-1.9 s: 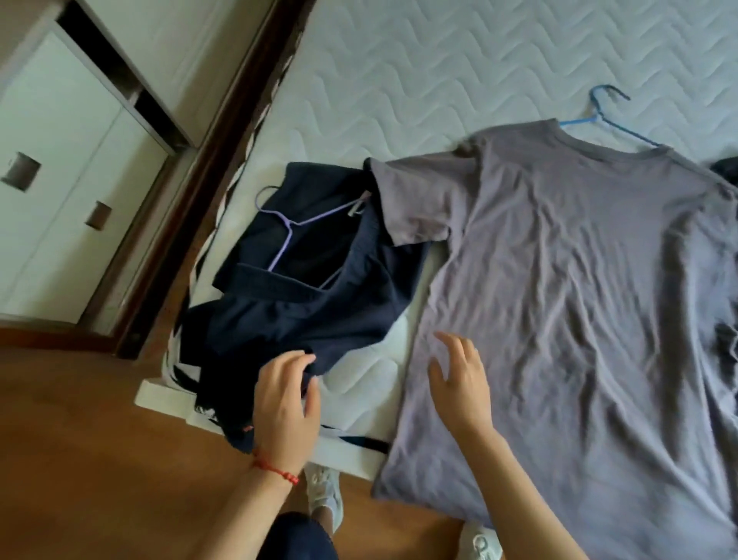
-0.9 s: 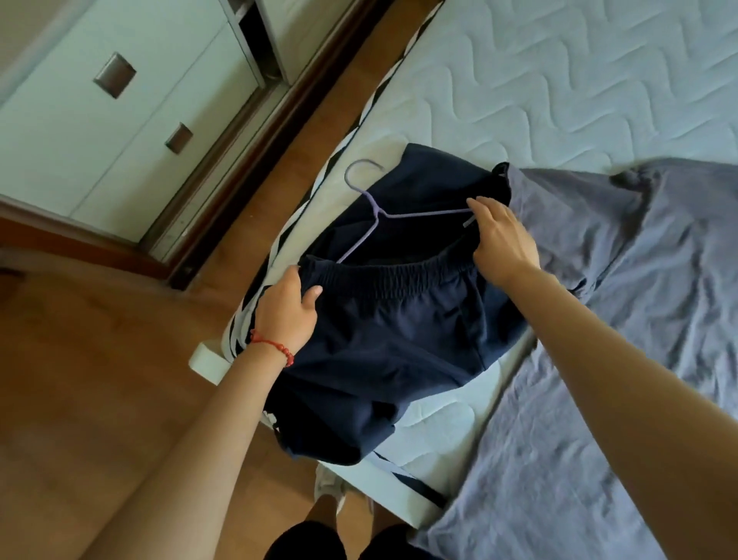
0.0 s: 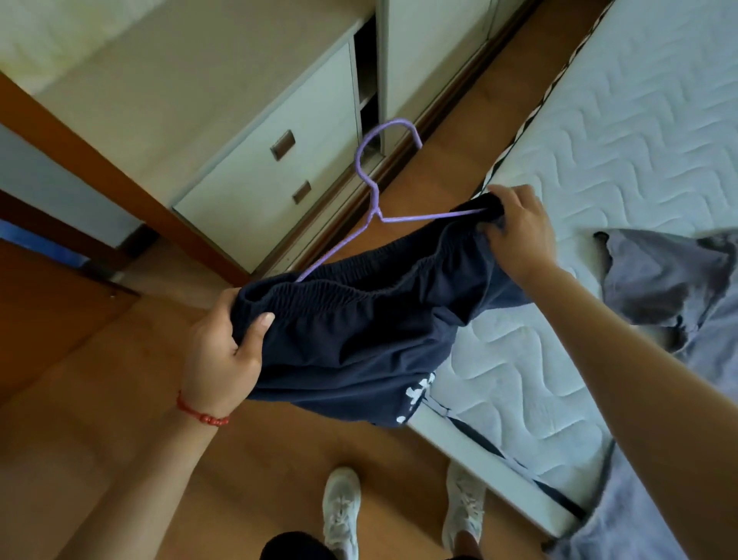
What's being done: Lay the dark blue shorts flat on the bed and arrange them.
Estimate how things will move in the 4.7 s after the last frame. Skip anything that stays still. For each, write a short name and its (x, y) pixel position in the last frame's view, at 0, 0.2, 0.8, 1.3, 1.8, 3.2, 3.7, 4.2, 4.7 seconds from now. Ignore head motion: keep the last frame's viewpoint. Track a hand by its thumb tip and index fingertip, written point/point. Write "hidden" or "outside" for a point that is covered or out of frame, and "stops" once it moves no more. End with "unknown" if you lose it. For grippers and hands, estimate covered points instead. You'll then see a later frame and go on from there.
dark blue shorts on purple hanger: (369, 329) (299, 327) hidden hidden outside (567, 319) (551, 329) (562, 329) (553, 332)
left hand: (273, 310)/(269, 297) (173, 312)/(174, 289) unknown
right hand: (487, 220)/(491, 181) (481, 206)/(489, 189) unknown

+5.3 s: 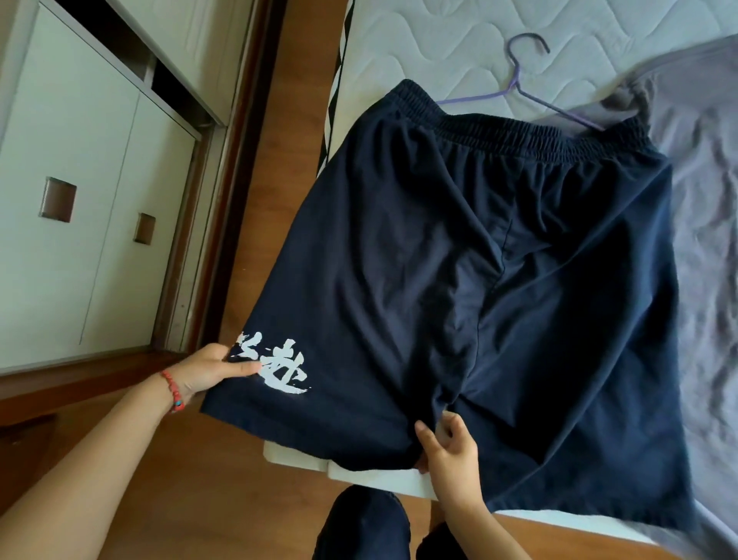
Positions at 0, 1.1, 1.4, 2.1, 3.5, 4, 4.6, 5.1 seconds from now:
dark blue shorts on purple hanger: (479, 312) (485, 304) (480, 293) (534, 337) hidden hidden hidden hidden
left hand: (269, 370)/(268, 363) (438, 153)/(432, 132) (464, 100)/(452, 97) (574, 166)/(570, 184) unknown
right hand: (417, 425)/(426, 428) (547, 283)/(556, 263) (544, 287)/(556, 261) (715, 341)/(726, 297) outside outside outside outside

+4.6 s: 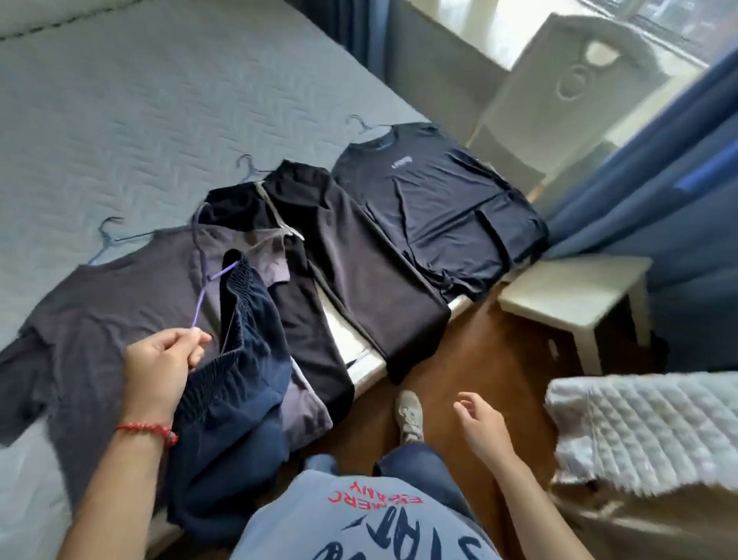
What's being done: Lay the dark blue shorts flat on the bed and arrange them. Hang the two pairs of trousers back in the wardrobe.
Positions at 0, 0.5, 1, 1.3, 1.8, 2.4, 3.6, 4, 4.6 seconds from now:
dark blue shorts on purple hanger: (231, 410) (271, 392) (233, 338) (243, 308) (235, 314) (246, 316) (242, 244) (268, 289) outside
black drawstring trousers on hanger: (329, 271) (329, 271) (329, 271) (329, 271) (343, 265) (347, 263) (346, 198) (397, 219) (447, 254)
left hand: (198, 326)/(211, 336) (207, 345)/(231, 344) (173, 284)/(190, 278) (196, 258)/(211, 252) (237, 239)/(248, 239) (256, 235)/(267, 239) (161, 182)/(181, 182) (170, 154)/(204, 165) (80, 331)/(183, 332)
right hand: (455, 403)/(455, 396) (410, 275)/(407, 272) (328, 213)/(325, 212) (299, 174)/(296, 175) (284, 170)/(283, 166) (281, 173)/(283, 173) (322, 12)/(319, 29) outside/(412, 10) outside

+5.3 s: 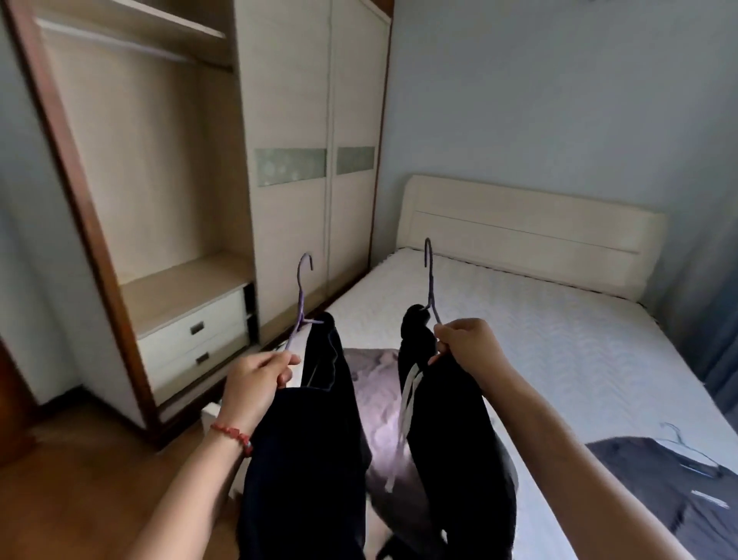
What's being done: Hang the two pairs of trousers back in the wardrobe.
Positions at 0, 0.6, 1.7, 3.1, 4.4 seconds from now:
dark blue shorts on purple hanger: (306, 456) (62, 378) (122, 232) (165, 203) (179, 141)
black drawstring trousers on hanger: (455, 450) (244, 334) (173, 210) (202, 184) (228, 144)
left hand: (288, 349)/(301, 362) (47, 262)/(66, 271) (100, 154)/(110, 161) (153, 146)/(156, 148) (170, 90)/(175, 93)
right hand: (433, 329)/(440, 348) (240, 227)/(238, 245) (189, 149)/(185, 157) (204, 140)/(202, 145) (214, 103)/(214, 109)

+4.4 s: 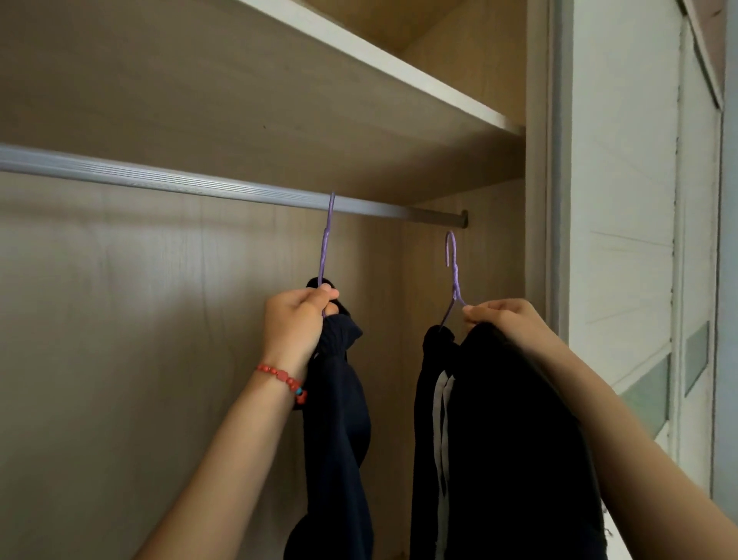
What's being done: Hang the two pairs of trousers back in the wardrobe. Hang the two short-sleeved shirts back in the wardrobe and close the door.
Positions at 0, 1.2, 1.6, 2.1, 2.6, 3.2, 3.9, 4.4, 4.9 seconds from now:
dark blue shorts on purple hanger: (334, 433) (346, 358) (355, 366) (362, 365) (362, 366) (372, 383) (381, 428) stops
black drawstring trousers on hanger: (502, 450) (406, 356) (419, 361) (426, 360) (425, 362) (441, 381) (460, 391) stops
left hand: (331, 287)/(342, 297) (352, 240)/(363, 245) (359, 260)/(367, 265) (358, 259)/(366, 263) (364, 263)/(375, 272) (358, 261)/(362, 274) (291, 527)/(303, 519) outside unknown
right hand: (460, 308)/(458, 328) (399, 248)/(399, 256) (410, 261)/(419, 263) (428, 261)/(434, 257) (444, 264)/(440, 264) (450, 265)/(446, 257) (443, 513)/(435, 502) outside outside

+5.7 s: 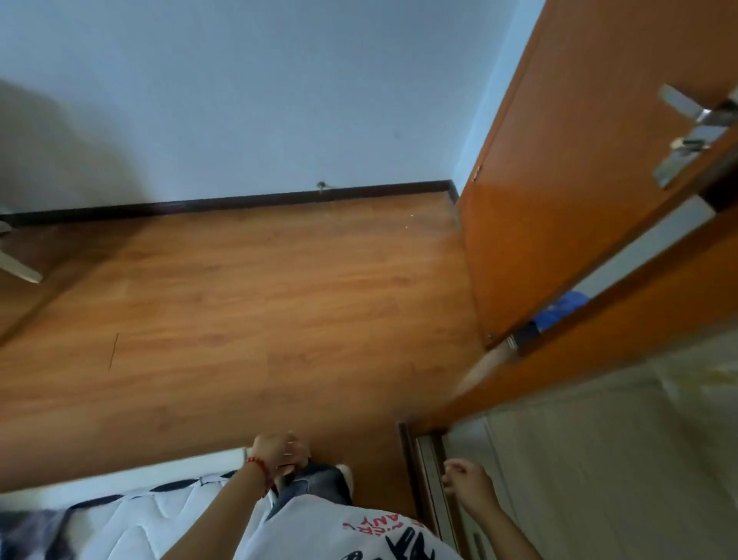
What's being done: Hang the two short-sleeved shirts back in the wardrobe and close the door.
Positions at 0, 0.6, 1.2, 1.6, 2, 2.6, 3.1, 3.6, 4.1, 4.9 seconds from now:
gray T-shirt on blue hanger: (29, 537) (29, 537) (29, 537) (29, 537) (29, 537) (29, 537) (29, 537) (29, 537) outside outside
left hand: (292, 438)/(300, 442) (242, 352)/(250, 352) (78, 362)/(87, 357) outside outside outside outside outside outside outside
right hand: (447, 467)/(439, 472) (372, 315)/(369, 322) (201, 248)/(198, 255) (101, 239)/(103, 246) outside outside outside outside outside outside

